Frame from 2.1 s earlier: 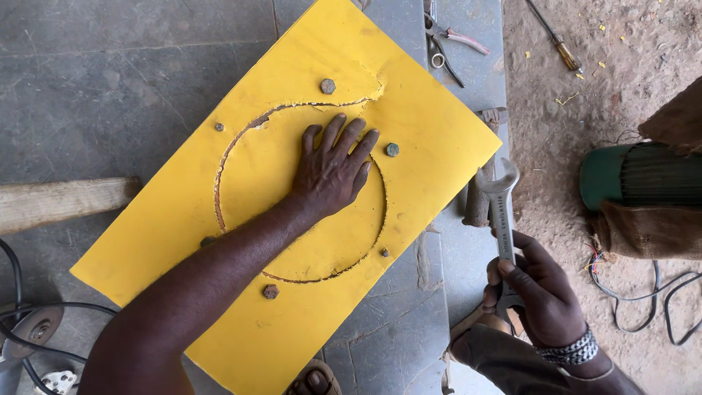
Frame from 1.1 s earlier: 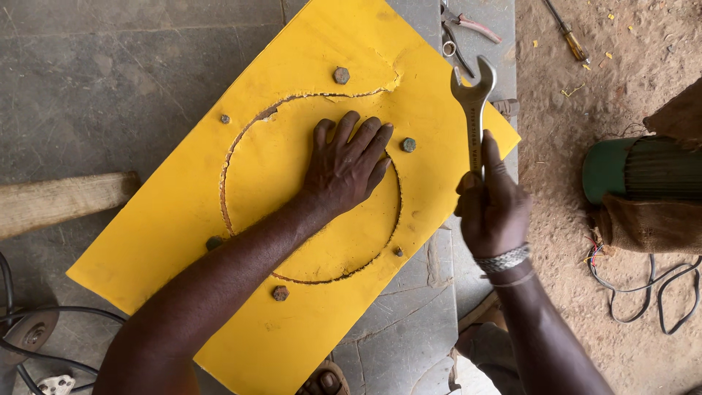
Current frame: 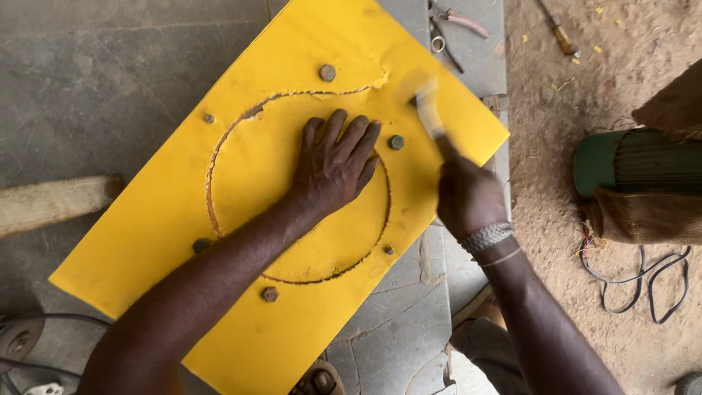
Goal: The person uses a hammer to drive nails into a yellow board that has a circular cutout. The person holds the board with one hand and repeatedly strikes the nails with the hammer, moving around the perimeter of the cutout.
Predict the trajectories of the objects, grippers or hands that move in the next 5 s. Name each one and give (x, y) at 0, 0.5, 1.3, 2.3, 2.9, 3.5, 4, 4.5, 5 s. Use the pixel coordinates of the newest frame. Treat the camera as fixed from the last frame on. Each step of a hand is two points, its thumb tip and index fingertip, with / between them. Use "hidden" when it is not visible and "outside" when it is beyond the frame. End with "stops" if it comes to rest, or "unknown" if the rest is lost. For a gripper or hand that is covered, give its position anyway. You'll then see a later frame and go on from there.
yellow board with circular cutout and bolts: (282, 195) (352, 179) (363, 204) (283, 218) (279, 217) (274, 218) (278, 217) (284, 214) (289, 216)
silver open-ended wrench: (448, 151) (590, 127) (613, 150) (490, 131) (468, 148) (486, 139) (484, 178) (473, 195) (466, 201)
left hand: (375, 160)/(373, 122) (405, 155)/(423, 117) (388, 180)/(412, 147) (383, 182)/(398, 147) (391, 186)/(430, 129) (394, 187)/(432, 129) (387, 181)/(420, 132) (384, 189)/(425, 149) (382, 188)/(426, 162)
right hand: (447, 166)/(440, 158) (568, 141)/(564, 125) (595, 165)/(604, 151) (488, 151)/(476, 110) (483, 154)/(470, 120) (492, 154)/(483, 119) (480, 185)/(493, 145) (473, 206)/(485, 170) (465, 217)/(472, 194)

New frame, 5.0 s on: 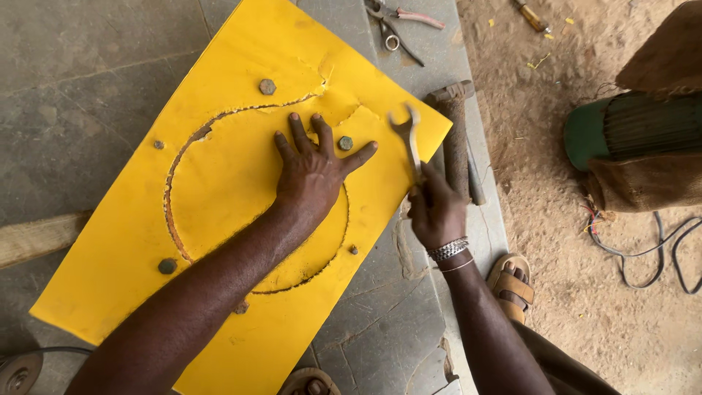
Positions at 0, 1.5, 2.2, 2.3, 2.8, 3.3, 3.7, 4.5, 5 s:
yellow board with circular cutout and bolts: (246, 206) (251, 208) (255, 208) (254, 206) (256, 204) stops
silver open-ended wrench: (418, 170) (450, 172) (417, 166) (450, 170) (451, 175) (453, 178) (412, 192) (420, 218) (415, 215)
left hand: (334, 169)/(373, 138) (331, 182)/(371, 147) (323, 185)/(364, 148) (321, 188)/(363, 149) (314, 182)/(357, 162) (311, 183)/(357, 162) (311, 184)/(353, 165) (368, 235)/(368, 163) (366, 244)/(371, 163)
right hand: (419, 186)/(423, 163) (436, 184)/(440, 162) (422, 180)/(417, 165) (433, 180)/(431, 167) (434, 186)/(438, 171) (435, 192)/(435, 175) (422, 201)/(422, 189) (429, 226)/(425, 219) (431, 223)/(432, 208)

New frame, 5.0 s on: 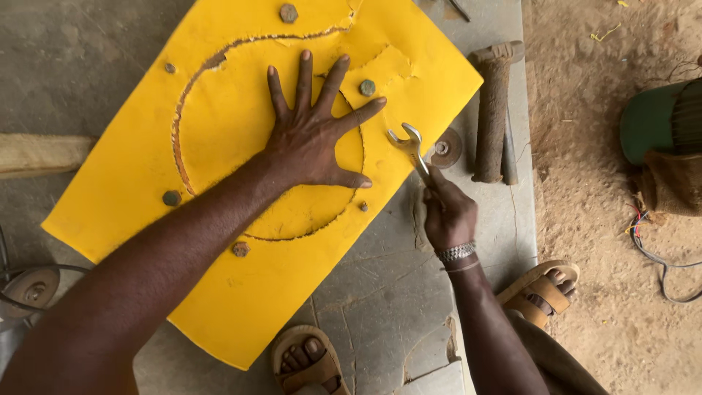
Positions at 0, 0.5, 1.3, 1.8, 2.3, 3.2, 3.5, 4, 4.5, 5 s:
yellow board with circular cutout and bolts: (263, 146) (260, 149) (282, 132) (282, 132) (282, 132) (282, 132) (282, 132) (287, 112) (290, 121) (285, 123)
silver open-ended wrench: (423, 172) (424, 165) (565, 181) (613, 266) outside (600, 107) (562, 122) (494, 171) (499, 155) (507, 141)
left hand: (364, 195)/(379, 106) (362, 196)/(376, 106) outside outside outside (437, 322)/(391, 297) (442, 220)/(406, 201) (428, 166)/(372, 164) (440, 152)/(387, 146) (439, 149)/(390, 143)
right hand: (441, 184)/(442, 165) (438, 182)/(443, 162) (547, 213)/(550, 185) (601, 277)/(603, 263) outside (585, 120)/(591, 107) (550, 147)/(552, 128) (499, 181)/(484, 167) (487, 164)/(486, 156) (486, 154)/(485, 146)

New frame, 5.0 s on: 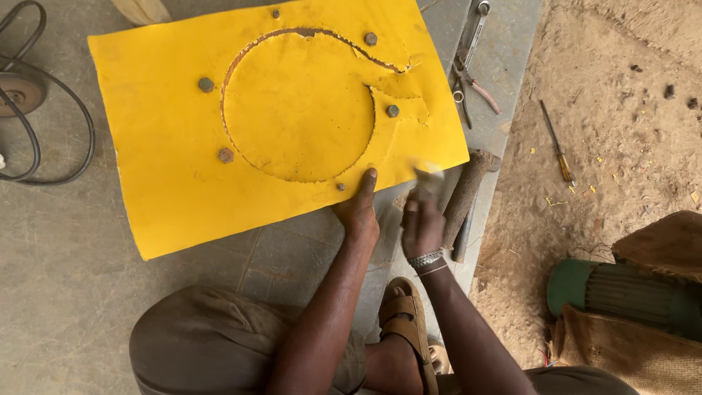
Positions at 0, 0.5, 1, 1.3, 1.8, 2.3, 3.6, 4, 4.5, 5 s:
yellow board with circular cutout and bolts: (276, 114) (278, 116) (281, 113) (282, 112) (286, 110) (287, 108) stops
silver open-ended wrench: (423, 200) (409, 187) (398, 199) (402, 200) (393, 205) (393, 205) (392, 212) (376, 209) (376, 210) (403, 234)
left hand: (373, 173)/(342, 159) (372, 174)/(339, 159) (370, 180)/(345, 161) (369, 180)/(351, 160) (361, 184)/(338, 170) (358, 187)/(344, 173) (337, 196)/(326, 178) (340, 195)/(325, 178) (336, 195)/(328, 178) (341, 197)/(334, 182)
right hand: (405, 201)/(408, 198) (405, 191)/(409, 193) (399, 203)/(405, 202) (397, 207)/(398, 203) (387, 211)/(391, 209) (387, 217)/(393, 211) (390, 218)/(389, 212) (383, 222)/(384, 210) (381, 219)/(380, 207) (399, 235)/(394, 238)

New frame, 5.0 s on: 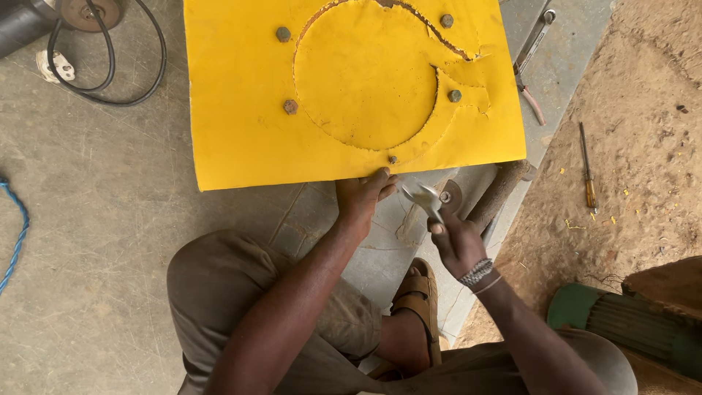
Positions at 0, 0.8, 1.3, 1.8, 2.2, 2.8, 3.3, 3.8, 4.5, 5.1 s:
silver open-ended wrench: (437, 217) (427, 196) (428, 196) (427, 193) (431, 191) (447, 202) (432, 186) (436, 188) (461, 182) (431, 204)
left hand: (385, 171)/(379, 157) (385, 169)/(378, 157) (385, 169)/(378, 157) (386, 167)/(381, 156) (387, 169)/(379, 154) (387, 167)/(375, 153) (387, 167)/(379, 155) (388, 167)/(379, 153) (388, 165)/(376, 151) (409, 157)/(399, 144)
right hand: (434, 217)/(426, 221) (428, 199)/(432, 203) (427, 197)/(432, 203) (425, 194)/(434, 198) (428, 189)/(437, 195) (432, 189)/(435, 192) (430, 184)/(438, 191) (431, 188)/(438, 191) (453, 187)/(446, 185) (421, 207)/(443, 190)

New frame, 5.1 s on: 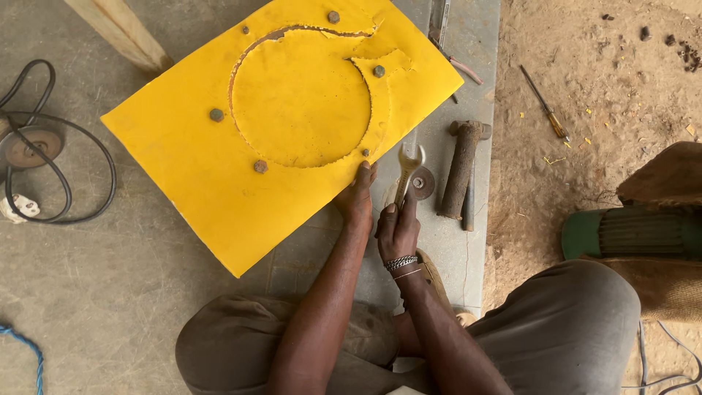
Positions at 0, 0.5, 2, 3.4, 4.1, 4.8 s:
silver open-ended wrench: (399, 197) (402, 186) (383, 190) (390, 205) (401, 212) (402, 201)
right hand: (391, 204)/(405, 181) (390, 197)/(397, 178) (379, 195)/(380, 189) (373, 205)/(371, 204) (380, 206)/(375, 207) (384, 198)/(377, 204)

